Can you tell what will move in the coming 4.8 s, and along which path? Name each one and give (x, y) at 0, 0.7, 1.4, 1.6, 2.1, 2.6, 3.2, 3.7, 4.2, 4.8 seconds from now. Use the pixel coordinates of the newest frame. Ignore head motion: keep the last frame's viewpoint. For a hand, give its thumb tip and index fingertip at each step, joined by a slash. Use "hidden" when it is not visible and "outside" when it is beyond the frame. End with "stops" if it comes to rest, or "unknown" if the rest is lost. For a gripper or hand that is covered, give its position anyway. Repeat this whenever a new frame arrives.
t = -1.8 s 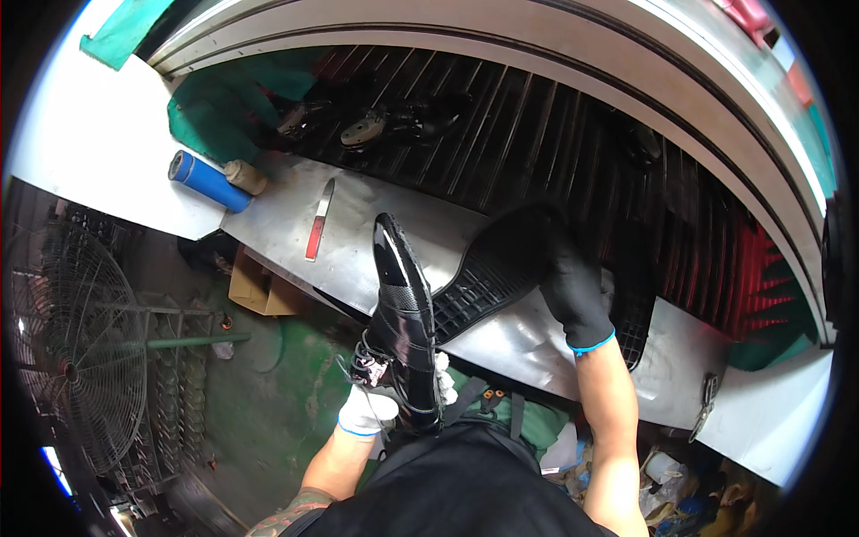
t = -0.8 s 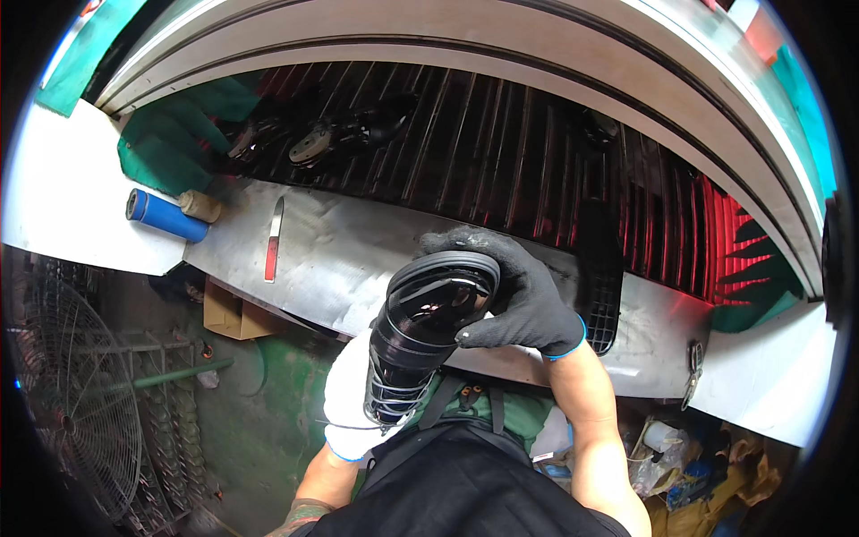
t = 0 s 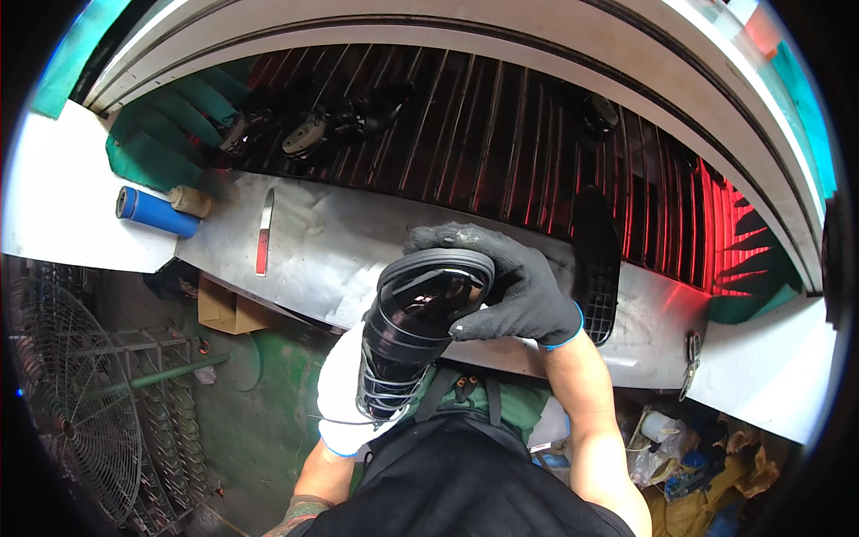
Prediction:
black patent lace-up shoe: (411, 333) (366, 318) (362, 318) (355, 315) (405, 338) (431, 322) (438, 371) (412, 337) (407, 340) (466, 292)
black rubber sole: (440, 259) (421, 298) (405, 303) (407, 306) (459, 315) (401, 320) (407, 356) (379, 338) (378, 330) (444, 267)
left hand: (409, 378)/(382, 333) (390, 408)/(345, 338) (371, 392)/(355, 335) (387, 393)/(344, 332) (400, 416)/(354, 345) (393, 397)/(392, 375) (417, 392)/(414, 322) (393, 243)/(397, 226) (407, 304)/(374, 250) (404, 358)/(383, 307)
right hand: (451, 346)/(428, 233) (410, 371)/(392, 223) (415, 358)/(411, 273) (410, 380)/(401, 282) (479, 262)/(430, 242) (428, 347)/(419, 291) (456, 384)/(417, 332) (404, 362)/(428, 276) (401, 379)/(421, 285) (537, 238)/(528, 227)

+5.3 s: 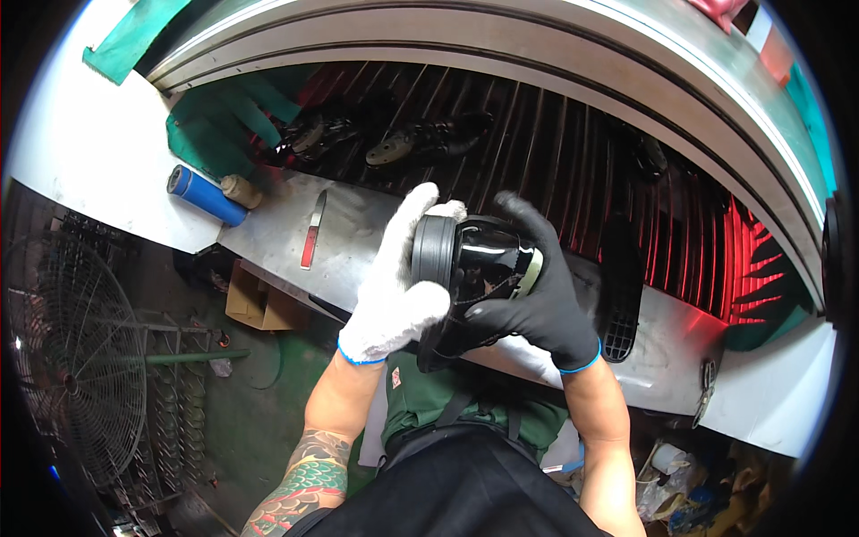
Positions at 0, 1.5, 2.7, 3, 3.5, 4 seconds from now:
black patent lace-up shoe: (483, 275) (479, 365) (486, 333) (484, 324) (466, 337) (440, 340)
black rubber sole: (431, 275) (419, 374) (452, 336) (451, 324) (432, 340) (433, 292)
left hand: (448, 296)/(427, 188) (440, 416)/(445, 315) (435, 377)/(424, 333) (448, 334)/(449, 333) (390, 250)/(383, 226) (372, 303)/(430, 271)
right hand: (467, 323)/(500, 202) (471, 376)/(472, 315) (499, 386)/(472, 348) (490, 385)/(479, 335) (474, 413)/(465, 360) (474, 401)/(482, 330)

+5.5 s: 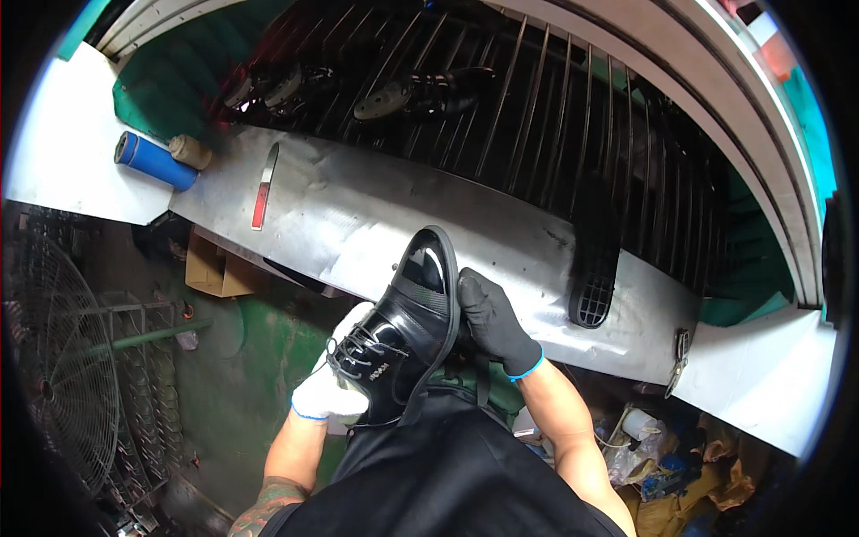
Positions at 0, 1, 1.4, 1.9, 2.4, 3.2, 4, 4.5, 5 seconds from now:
black patent lace-up shoe: (400, 329) (413, 336) (418, 313) (536, 243) hidden hidden hidden hidden hidden
black rubber sole: (446, 336) (459, 340) (459, 324) (504, 248) hidden hidden hidden hidden hidden
black patent lace-up shoe: (421, 95) (421, 95) (421, 95) (421, 95) (421, 95) (421, 95) (355, 202) (259, 296) (414, 285)
black rubber sole: (596, 250) (596, 250) (596, 250) (596, 250) (596, 250) (596, 250) (591, 258) (534, 217) (538, 231)
black rubber sole: hidden hidden hidden hidden hidden (571, 146) (518, 239) (518, 239) (476, 216)
left hand: (369, 405)/(368, 307) (379, 402)/(384, 306) (398, 342)/(396, 285) (420, 299)/(423, 263) (393, 268)/(396, 249) (381, 219)/(377, 186) (327, 263)/(383, 227) (269, 323)/(330, 301) (407, 351)/(378, 292)
right hand: (467, 277)/(450, 303) (464, 279)/(450, 292) (459, 306)/(460, 301) (557, 291)/(541, 263) (543, 85)/(541, 72) (559, 149)/(555, 131) (603, 225)/(608, 200) (464, 176)/(452, 156) (480, 255)/(494, 162)

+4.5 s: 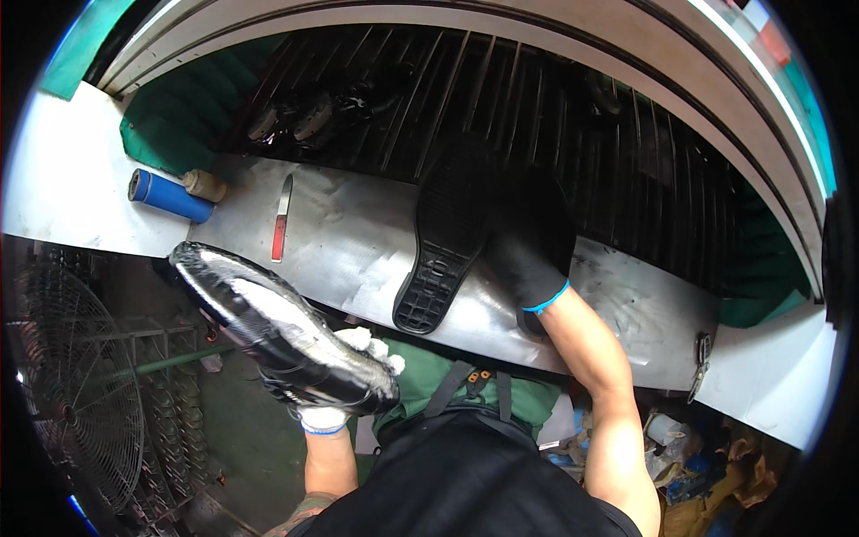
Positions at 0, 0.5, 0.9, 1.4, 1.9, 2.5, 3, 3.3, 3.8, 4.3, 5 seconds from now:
black patent lace-up shoe: (282, 333) (432, 314) (449, 310) (448, 313) (450, 316) (380, 301) (393, 302) (391, 297) (443, 337) (467, 314) (452, 332)
black rubber sole: (548, 235) (550, 252) stops
black rubber sole: (446, 242) (500, 232) (481, 234) (482, 239) (482, 241) (422, 282) (432, 285) (437, 286) (501, 301) (446, 296) (425, 321)
left hand: (293, 356)/(351, 334) (428, 375)/(398, 322) (435, 372)/(413, 330) (432, 369)/(408, 327) (437, 377)/(410, 325) (382, 395)/(367, 327) (399, 397)/(387, 328) (407, 391)/(372, 323) (411, 404)/(387, 341) (399, 359)/(402, 334) (434, 310)/(419, 273)
right hand: (476, 201)/(462, 180) (494, 286)/(503, 189) (491, 323)/(502, 213) (493, 324)/(495, 219) (494, 328)/(493, 219) (421, 358)/(427, 236) (445, 347)/(448, 265) (446, 355)/(443, 272) (535, 269)/(476, 243) (468, 343)/(445, 299) (458, 332)/(450, 294)

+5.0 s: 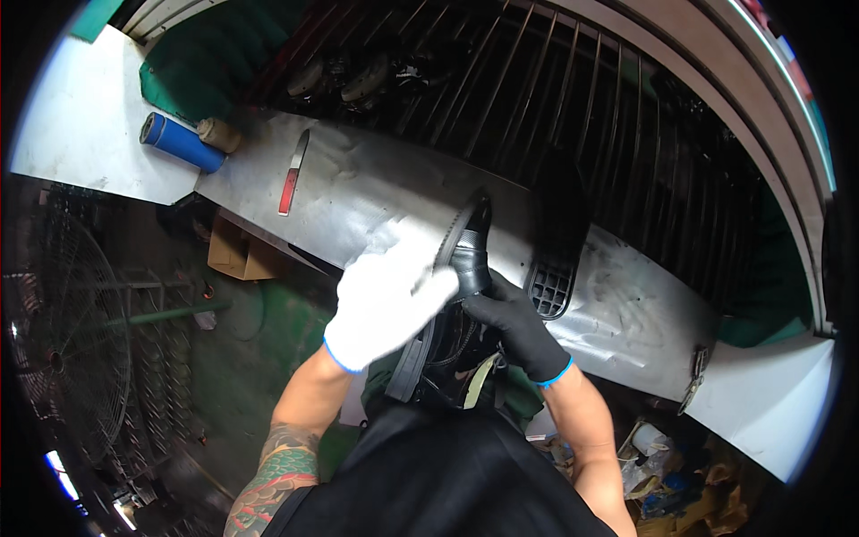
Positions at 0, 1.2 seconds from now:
black patent lace-up shoe: (459, 302) (457, 270)
black rubber sole: (432, 289) (438, 242)
left hand: (444, 276)/(433, 236) (410, 331)/(361, 244)
right hand: (465, 303)/(460, 265) (553, 224)/(523, 212)

